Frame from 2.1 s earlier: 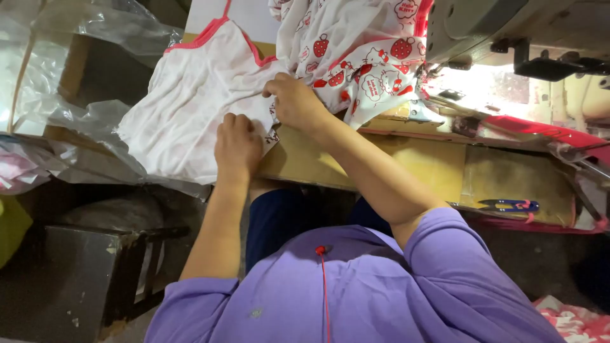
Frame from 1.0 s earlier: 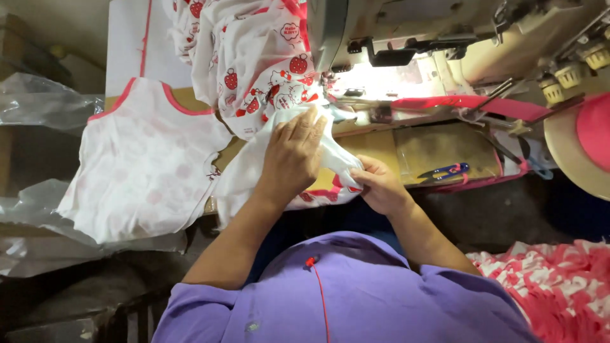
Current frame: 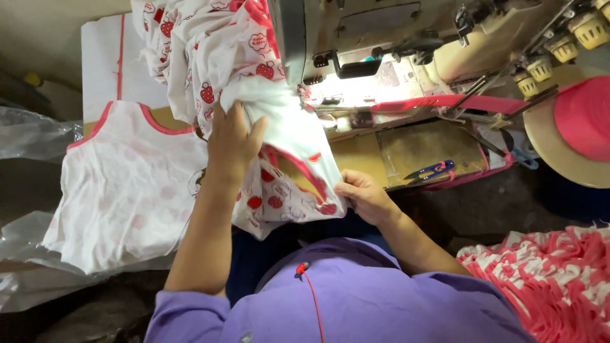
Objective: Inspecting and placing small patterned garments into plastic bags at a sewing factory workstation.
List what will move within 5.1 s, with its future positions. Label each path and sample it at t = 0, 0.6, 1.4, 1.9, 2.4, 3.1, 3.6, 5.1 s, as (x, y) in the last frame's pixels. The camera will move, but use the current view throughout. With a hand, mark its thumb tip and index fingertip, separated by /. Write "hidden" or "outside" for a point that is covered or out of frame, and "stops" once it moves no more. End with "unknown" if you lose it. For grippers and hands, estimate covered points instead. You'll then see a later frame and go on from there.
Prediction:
white strawberry-print top with pink trim: (284, 152) (282, 149) (258, 116) (244, 108) stops
white strawberry-print top with pink trim: (129, 189) (129, 189) (129, 189) (116, 193) (116, 207) (289, 193) (300, 180) (293, 191)
left hand: (267, 120)/(242, 104) (287, 170)/(292, 153) (246, 101)/(242, 67) (171, 218)/(174, 222) (61, 189)/(66, 204) (314, 151)/(309, 125) (303, 123)/(296, 91) (308, 143)/(305, 123)
right hand: (335, 185)/(338, 189) (334, 176)/(331, 152) (302, 134)/(300, 120) (187, 196)/(193, 201) (214, 200)/(208, 196) (351, 184)/(347, 183) (344, 159)/(345, 154) (337, 176)/(336, 181)

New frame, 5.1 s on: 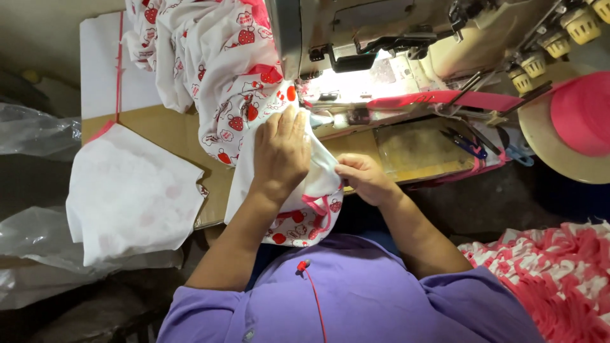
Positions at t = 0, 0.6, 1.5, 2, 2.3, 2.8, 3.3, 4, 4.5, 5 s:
white strawberry-print top with pink trim: (291, 181) (297, 168) (280, 143) (255, 112) (246, 92) (233, 97) stops
white strawberry-print top with pink trim: (133, 192) (133, 192) (133, 192) (133, 192) (133, 192) (119, 191) (106, 219) (286, 180) (293, 164) (279, 150)
left hand: (305, 132)/(302, 113) (263, 178)/(267, 164) (260, 132)/(248, 98) (248, 146)/(269, 133) (242, 83)/(248, 71) (184, 214)/(177, 210) (11, 226)/outside (299, 135)/(294, 107) (279, 168)/(279, 161) (256, 91)/(233, 81)
right hand: (335, 167)/(333, 172) (341, 166)/(343, 169) (323, 171)/(319, 148) (319, 136)/(313, 121) (306, 133)/(303, 116) (198, 187)/(193, 186) (132, 214)/(115, 188) (343, 173)/(343, 178) (333, 161)/(338, 170) (326, 176)/(328, 183)

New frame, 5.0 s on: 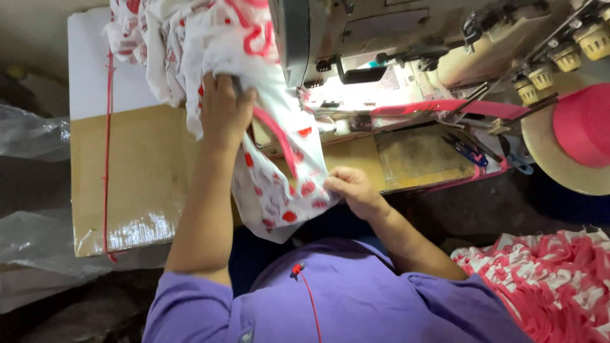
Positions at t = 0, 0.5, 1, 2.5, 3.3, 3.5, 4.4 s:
white strawberry-print top with pink trim: (278, 152) (269, 150) (255, 112) (267, 107) stops
chained bunch of printed tops: (157, 43) (157, 43) (157, 43) (127, 114) (125, 126) (125, 144) (87, 169)
large clear plastic bag: (38, 238) (38, 238) (38, 238) (38, 238) (38, 238) (38, 238) (91, 234)
left hand: (256, 92)/(232, 81) (271, 196)/(284, 164) (239, 86)/(257, 77) (10, 169)/outside (56, 132)/(39, 118) (22, 196)/outside (132, 224)/(149, 229)
right hand: (327, 180)/(329, 187) (329, 178)/(328, 152) (313, 128)/(307, 121) (322, 169)/(317, 169) (317, 165)/(314, 167) (285, 189)/(285, 179) (121, 180)/(98, 168)

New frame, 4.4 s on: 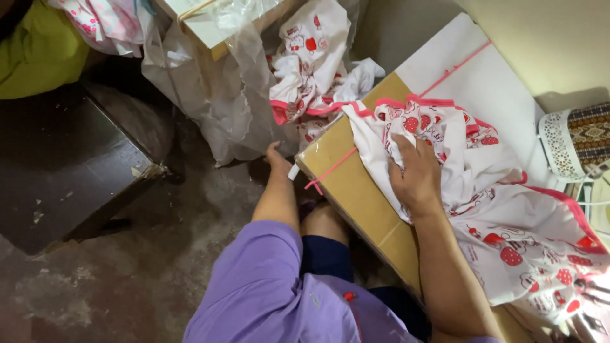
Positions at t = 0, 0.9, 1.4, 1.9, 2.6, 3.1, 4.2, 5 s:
chained bunch of printed tops: (400, 133) (381, 97) (433, 101) (449, 120) (387, 48) (367, 80) (394, 79) (394, 79)
large clear plastic bag: (253, 110) (245, 115) (234, 87) (268, 96) (270, 113) (273, 110) (258, 100) (259, 108)
left hand: (279, 138)/(271, 149) (276, 128)/(272, 136) (254, 86)/(255, 93) (268, 129)/(270, 131) (275, 168)/(273, 174) (289, 190)/(283, 164) (223, 37)/(234, 40) (256, 70)/(277, 58)
right hand: (390, 157)/(394, 134) (365, 87)/(370, 69) (369, 100)/(367, 72) (397, 47)/(383, 28) outside (395, 58)/(397, 65) (272, 120)/(289, 74) (355, 140)/(352, 136)

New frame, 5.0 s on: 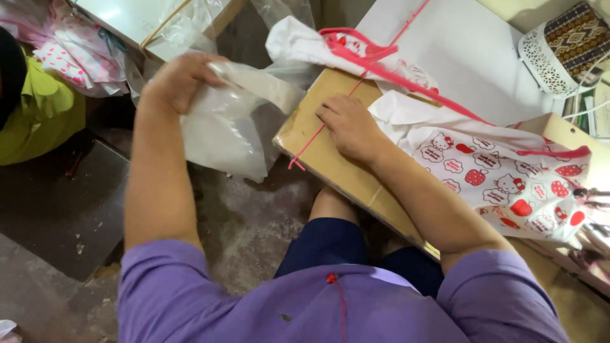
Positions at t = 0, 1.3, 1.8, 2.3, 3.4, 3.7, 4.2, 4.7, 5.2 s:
chained bunch of printed tops: (348, 55) (348, 55) (348, 55) (348, 55) (318, 65) (336, 70) stops
large clear plastic bag: (234, 114) (264, 121) (271, 116) (299, 106) (326, 96) (300, 95) (298, 108) (296, 108) (294, 113)
left hand: (212, 81)/(230, 64) (311, 148)/(323, 141) (323, 137)/(325, 128) (279, 64)/(282, 65) (341, 83)/(347, 62) (311, 161)/(312, 141) (293, 145)/(294, 144) (305, 147)/(305, 139) (317, 149)/(320, 141)
right hand: (324, 120)/(321, 117) (324, 123)/(322, 112) (332, 129)/(334, 126) (384, 116)/(394, 120) (373, 62)/(369, 48) (342, 103)/(338, 98) (334, 164)/(330, 154) (330, 158)/(331, 137) (337, 175)/(334, 147)

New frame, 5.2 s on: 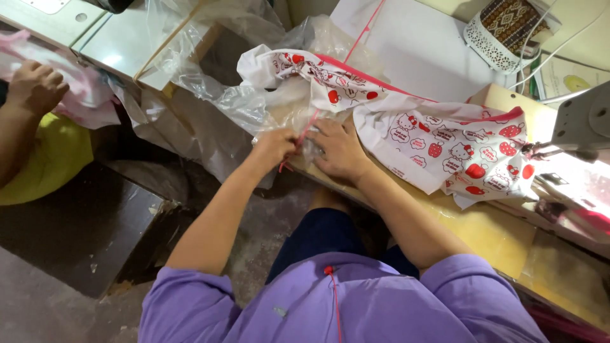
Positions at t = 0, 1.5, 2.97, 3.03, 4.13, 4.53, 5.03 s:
large clear plastic bag: (267, 110) (307, 15) hidden hidden (259, 82) stops
stack of white tops with pink trim: hidden hidden outside outside outside (393, 147) (348, 110)
left hand: (291, 138)/(293, 131) outside (432, 187)/(453, 172) (439, 195)/(462, 180) outside (279, 136)/(281, 112) (337, 173)/(343, 162)
right hand: (313, 160)/(306, 135) (324, 138)/(326, 139) outside outside unknown

